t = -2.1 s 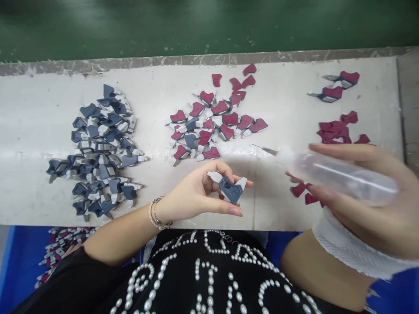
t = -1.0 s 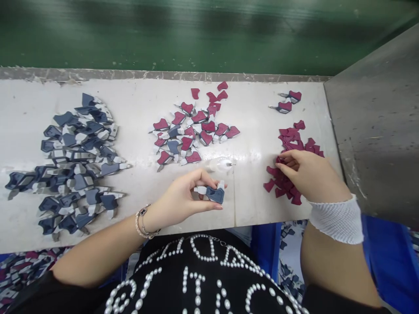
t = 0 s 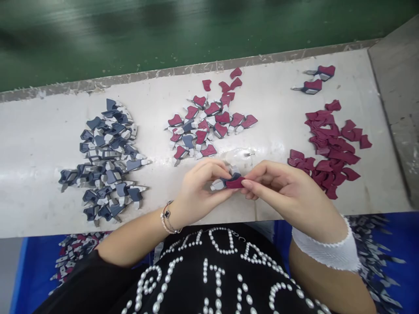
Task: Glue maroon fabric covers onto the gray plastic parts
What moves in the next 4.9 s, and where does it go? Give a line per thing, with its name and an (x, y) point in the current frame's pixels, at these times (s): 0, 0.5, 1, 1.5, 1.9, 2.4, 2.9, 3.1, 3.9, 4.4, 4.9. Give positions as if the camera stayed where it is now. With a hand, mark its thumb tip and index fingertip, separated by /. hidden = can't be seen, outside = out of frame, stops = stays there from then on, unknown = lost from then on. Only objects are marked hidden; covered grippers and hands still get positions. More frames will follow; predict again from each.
translucent glue bottle: (240, 159) (240, 159) (240, 159) (240, 159) (240, 159) (240, 159) (240, 159) (240, 159) (240, 159) (237, 150) (268, 155)
gray plastic part: (227, 181) (229, 184) (233, 190) (233, 189) (231, 179) (237, 186) (236, 190) (235, 191) (226, 183) hidden hidden
maroon fabric cover: (235, 183) (235, 185) (240, 194) (239, 193) (235, 182) (239, 191) (234, 190) (232, 190) (223, 189) hidden hidden
left hand: (239, 190)/(231, 181) (245, 196)/(236, 184) (249, 211)/(239, 193) (247, 212)/(237, 192) (240, 197)/(234, 181) (241, 196)/(237, 187) (243, 201)/(231, 196) (243, 200)/(230, 197) (230, 193)/(222, 187) (135, 124)/(130, 120) (131, 134)/(134, 131)
right hand: (242, 181)/(246, 187) (241, 183)/(250, 187) (243, 182)/(241, 193) (248, 187)/(237, 185) (242, 185)/(234, 172) (252, 192)/(233, 182) (246, 196)/(232, 190) (243, 193)/(235, 198) (235, 194)/(231, 178) (231, 159)/(227, 144) (269, 162)/(257, 145)

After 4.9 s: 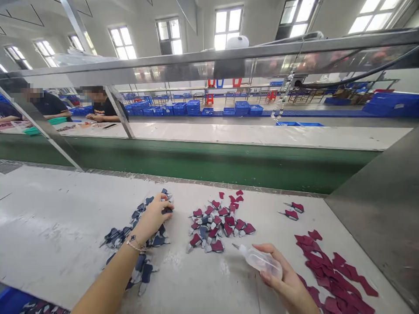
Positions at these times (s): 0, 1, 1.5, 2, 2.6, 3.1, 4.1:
translucent glue bottle: (261, 261) (268, 262) (249, 264) (243, 265) (240, 272) (245, 279) (246, 273)
gray plastic part: (167, 209) (214, 257) (218, 267) (220, 270) (220, 274) (221, 268) (222, 273)
left hand: (171, 213)/(172, 211) (225, 279)/(217, 252) (231, 289)/(220, 262) (233, 288)/(224, 266) (230, 294)/(223, 268) (230, 286)/(221, 263) (233, 292)/(224, 269)
right hand: (261, 265)/(256, 251) (262, 272)/(254, 256) (229, 266)/(238, 258) (222, 263)/(231, 258) (221, 265)/(232, 268) (224, 275)/(234, 274) (224, 269)/(234, 269)

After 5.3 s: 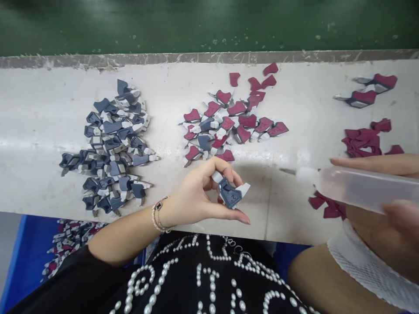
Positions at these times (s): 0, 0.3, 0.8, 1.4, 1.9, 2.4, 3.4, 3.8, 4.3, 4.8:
translucent glue bottle: (363, 188) (298, 175) (266, 162) (266, 167) stops
gray plastic part: (230, 192) (229, 196) (242, 194) (242, 197) (239, 192) (239, 189) (240, 194) (243, 204) stops
maroon fabric cover: hidden hidden hidden (328, 175) (319, 184) (255, 214) (246, 197) (250, 210) (248, 209) (248, 207)
left hand: (248, 227)/(228, 183) (248, 233)/(226, 187) (246, 211)/(241, 192) (247, 209)/(242, 194) (245, 204)/(235, 191) (245, 200)/(237, 191) (251, 212)/(245, 198) (256, 230)/(249, 209) (252, 225)/(247, 208) (252, 225)/(248, 208)
right hand: (341, 183)/(323, 166) (274, 179)/(289, 163) (257, 172)/(259, 149) (323, 174)/(323, 167) (317, 180)/(312, 182) (261, 211)/(257, 216) (259, 196)/(262, 204) (259, 199)/(251, 211) (260, 201)/(255, 214) (259, 198)/(255, 213)

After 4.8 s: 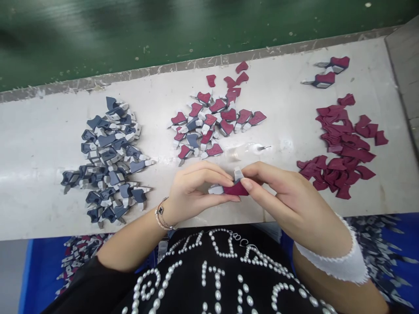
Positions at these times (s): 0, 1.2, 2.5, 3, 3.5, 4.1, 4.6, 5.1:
translucent glue bottle: (249, 152) (249, 152) (249, 152) (249, 152) (249, 152) (249, 152) (253, 154) (272, 179)
gray plastic part: (229, 185) (234, 178) (233, 184) (235, 182) (238, 182) hidden hidden hidden
gray plastic part: hidden hidden hidden hidden hidden hidden (124, 138) (173, 173)
left hand: (242, 203)/(234, 188) (237, 192)/(235, 174) (235, 192)/(231, 186) (241, 198)/(242, 191) (244, 203)/(242, 195) (157, 125)/(160, 124) (135, 139)/(129, 132) (151, 163)/(165, 145)
right hand: (244, 178)/(243, 192) (241, 187)/(238, 182) (238, 189)/(241, 192) (242, 181)/(245, 189) (242, 186)/(245, 196) (266, 175)/(263, 172) (241, 162)/(237, 152) (270, 179)/(256, 159)

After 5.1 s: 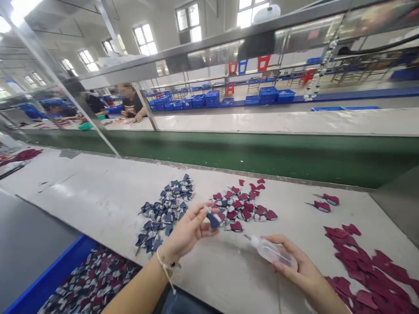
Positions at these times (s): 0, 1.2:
translucent glue bottle: (274, 253) (280, 228)
gray plastic part: (213, 219) (244, 237)
left hand: (208, 207)/(213, 203) (244, 231)/(254, 237)
right hand: (271, 249)/(266, 238) (282, 244)/(269, 225)

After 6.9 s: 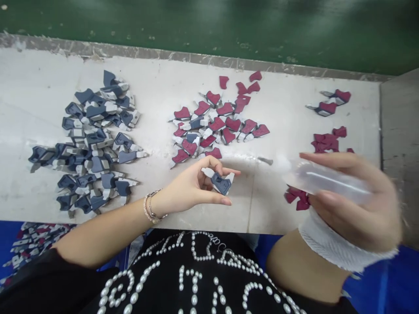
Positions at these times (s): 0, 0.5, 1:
translucent glue bottle: (327, 180) (253, 159) (258, 164)
left hand: (234, 205)/(218, 177) (234, 193)/(220, 179) (238, 199)/(225, 183)
right hand: (309, 184)/(309, 159) (260, 172)/(265, 143) (288, 175)/(289, 174)

